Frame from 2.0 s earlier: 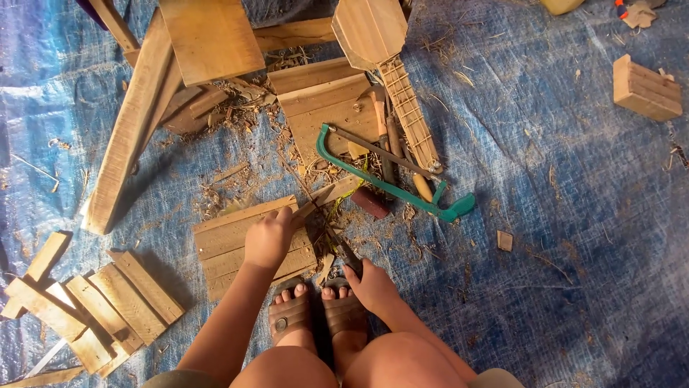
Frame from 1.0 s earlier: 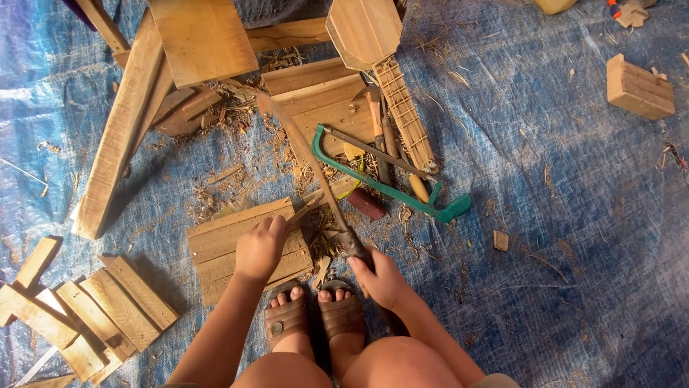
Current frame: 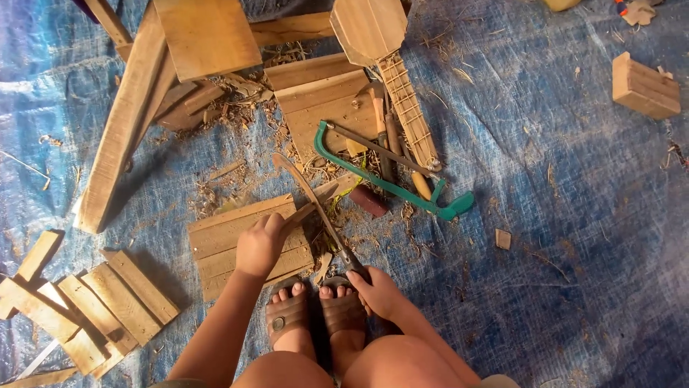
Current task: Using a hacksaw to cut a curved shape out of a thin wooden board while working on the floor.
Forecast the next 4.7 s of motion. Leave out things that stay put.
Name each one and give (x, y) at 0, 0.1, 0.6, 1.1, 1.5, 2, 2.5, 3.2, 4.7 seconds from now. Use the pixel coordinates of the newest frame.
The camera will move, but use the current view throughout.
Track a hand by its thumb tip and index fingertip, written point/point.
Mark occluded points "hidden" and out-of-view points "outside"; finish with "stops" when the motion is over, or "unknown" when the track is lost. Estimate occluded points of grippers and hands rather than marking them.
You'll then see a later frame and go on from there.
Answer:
hooked billhook knife: (329, 226) (329, 223) (355, 212) (328, 230) (328, 229) (362, 191) (332, 234) (332, 237) (332, 229)
right hand: (351, 275)/(355, 287) (353, 275)/(358, 288) (363, 255)/(368, 257) (349, 279)/(354, 290) (349, 279)/(350, 294) (373, 252)/(374, 258) (363, 293)/(373, 303) (358, 293)/(365, 300) (356, 284)/(360, 296)

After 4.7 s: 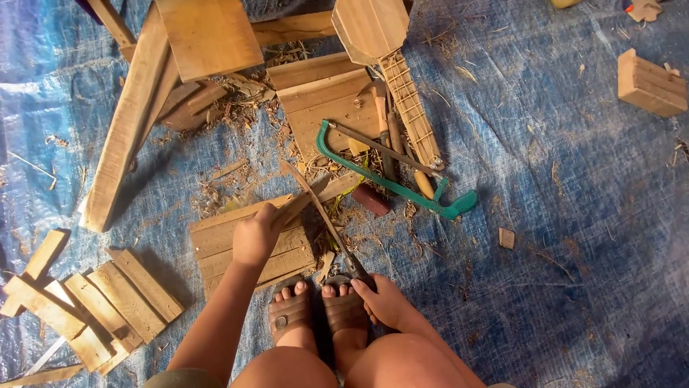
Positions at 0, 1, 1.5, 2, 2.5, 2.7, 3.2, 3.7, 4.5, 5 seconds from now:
hooked billhook knife: (332, 228) (334, 227) (331, 230) (337, 229) (374, 190) (326, 233) (328, 231) (362, 195) (330, 231) (356, 199)
left hand: (285, 214)/(272, 218) (290, 212)/(277, 211) (295, 209)/(284, 205) (289, 207)/(280, 205) (291, 216)/(278, 215) (293, 219)/(282, 218) (284, 224)/(268, 229) (292, 222)/(277, 223) stops
right hand: (355, 283)/(360, 296) (359, 279)/(375, 286) (352, 273)/(371, 270) (360, 269)/(361, 277) (375, 252)/(376, 254) (346, 280)/(350, 294) (351, 276)/(352, 285) (371, 252)/(379, 257) (351, 279)/(355, 287) (369, 255)/(373, 258)

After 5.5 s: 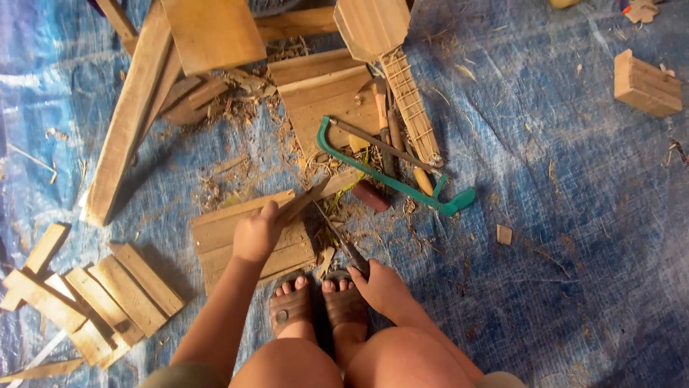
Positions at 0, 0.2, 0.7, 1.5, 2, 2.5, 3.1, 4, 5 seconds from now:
hooked billhook knife: (332, 227) (332, 228) (343, 226) (323, 223) (333, 214) (322, 227) (345, 192) (322, 219) (364, 192)
left hand: (286, 216)/(271, 217) (287, 216)/(269, 218) (293, 216)/(277, 218) (285, 222)/(264, 229) (286, 217)/(265, 224) (287, 219)/(269, 223) (284, 217)/(263, 226) (281, 216)/(259, 221) (281, 227)/(277, 219)
right hand: (354, 270)/(369, 271) (349, 272)/(367, 269) (360, 266)/(368, 271) (348, 271)/(348, 291) (355, 262)/(356, 271) (344, 266)/(353, 281) (361, 241)/(363, 248) (346, 265)/(356, 274) (366, 256)/(372, 251)

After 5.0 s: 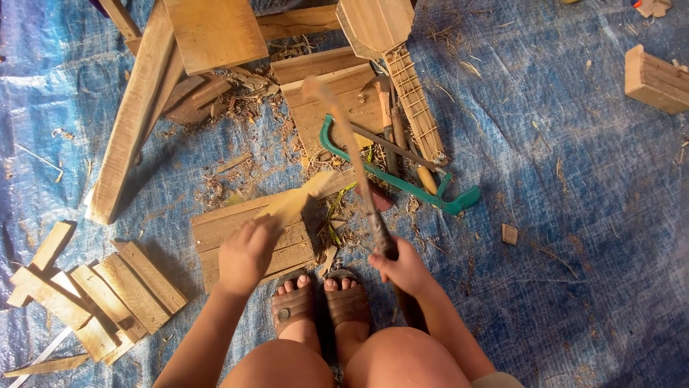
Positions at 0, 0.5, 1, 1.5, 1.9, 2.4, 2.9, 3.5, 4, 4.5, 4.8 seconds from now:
hooked billhook knife: (365, 192) (393, 172) (403, 173) (372, 194) (326, 219) (323, 224) (323, 232) (326, 234) (329, 224) stops
thin rounded wooden board cutout: (286, 208) (306, 250) (307, 266) (283, 219) (287, 222) (288, 218) (292, 222) (295, 224) (294, 214) (289, 212) (297, 210)
left hand: (281, 228)/(278, 219) (305, 299)/(326, 282) (308, 262)/(282, 214) (279, 227)/(264, 221) (281, 226)/(268, 220) (286, 226)/(276, 224) (289, 229)/(279, 228) (292, 231)/(279, 230) (295, 222)/(282, 219) (284, 220)/(274, 217) (288, 219)/(282, 219)
right hand: (368, 256)/(374, 251) (370, 239)/(377, 235) (368, 243)/(378, 237) (363, 257)/(375, 261) (355, 258)/(352, 274) (348, 262)/(350, 275) (348, 268)/(349, 290) (351, 271)/(348, 291) (349, 264)/(356, 272) (346, 259)/(349, 268) (353, 257)/(361, 267)

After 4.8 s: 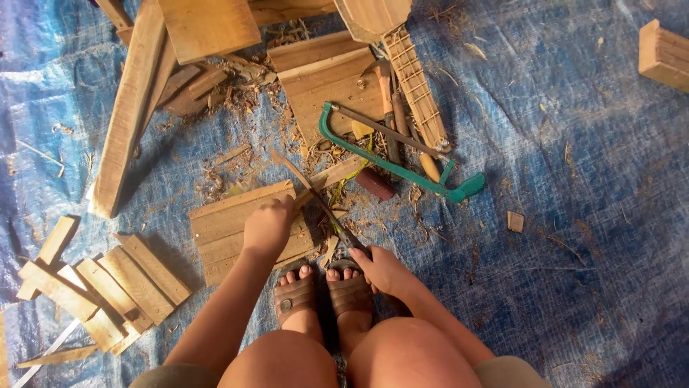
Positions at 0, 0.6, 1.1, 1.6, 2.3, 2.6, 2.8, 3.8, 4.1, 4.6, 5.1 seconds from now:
hooked billhook knife: (328, 213) (325, 207) (329, 197) (355, 169) (317, 215) stops
thin rounded wooden board cutout: (298, 202) (290, 218) (272, 207) (277, 206) (282, 206) stops
left hand: (288, 211)/(283, 210) (285, 206)/(265, 207) (273, 211)/(258, 207) (274, 213)/(261, 208) (281, 213)/(266, 214) stops
right hand: (354, 249)/(363, 258) (350, 252)/(353, 256) (356, 242)/(353, 250) (372, 218)/(364, 225) (342, 255)/(357, 252) (344, 257)/(345, 267) (345, 258)/(346, 268) (341, 257)/(346, 276) (340, 261)/(342, 269) (342, 261)/(351, 262) (342, 258)/(345, 270)

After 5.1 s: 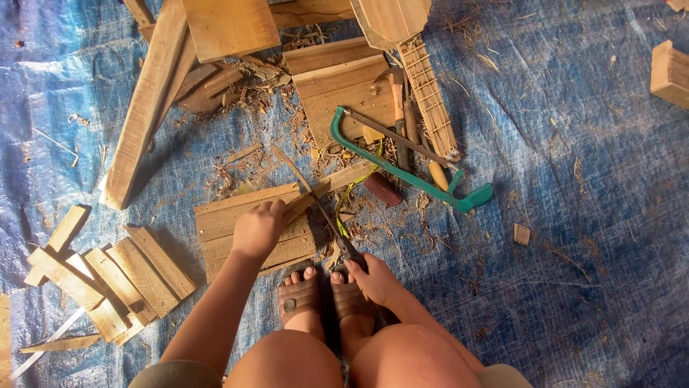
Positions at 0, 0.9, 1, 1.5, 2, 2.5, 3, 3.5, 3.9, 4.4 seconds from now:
hooked billhook knife: (326, 216) (361, 169) (326, 218) (325, 218) (324, 210) (330, 217) (324, 216) (320, 215) (319, 218) (322, 210)
left hand: (292, 214)/(278, 214) (288, 212)/(274, 211) (287, 215)/(277, 215) (285, 218)/(278, 223) (283, 218)/(277, 223) (297, 224)/(292, 227) (282, 219)/(274, 227) (286, 217)/(276, 222) (284, 223)/(270, 228) (286, 208)/(268, 212)
right hand: (350, 260)/(352, 272) (373, 225)/(366, 233) (345, 254)/(355, 267) (349, 258)/(349, 268) (347, 256)/(352, 265) (353, 260)/(356, 271) (347, 254)/(345, 270) (346, 255)/(351, 268) (342, 258)/(347, 270) (344, 250)/(351, 263)

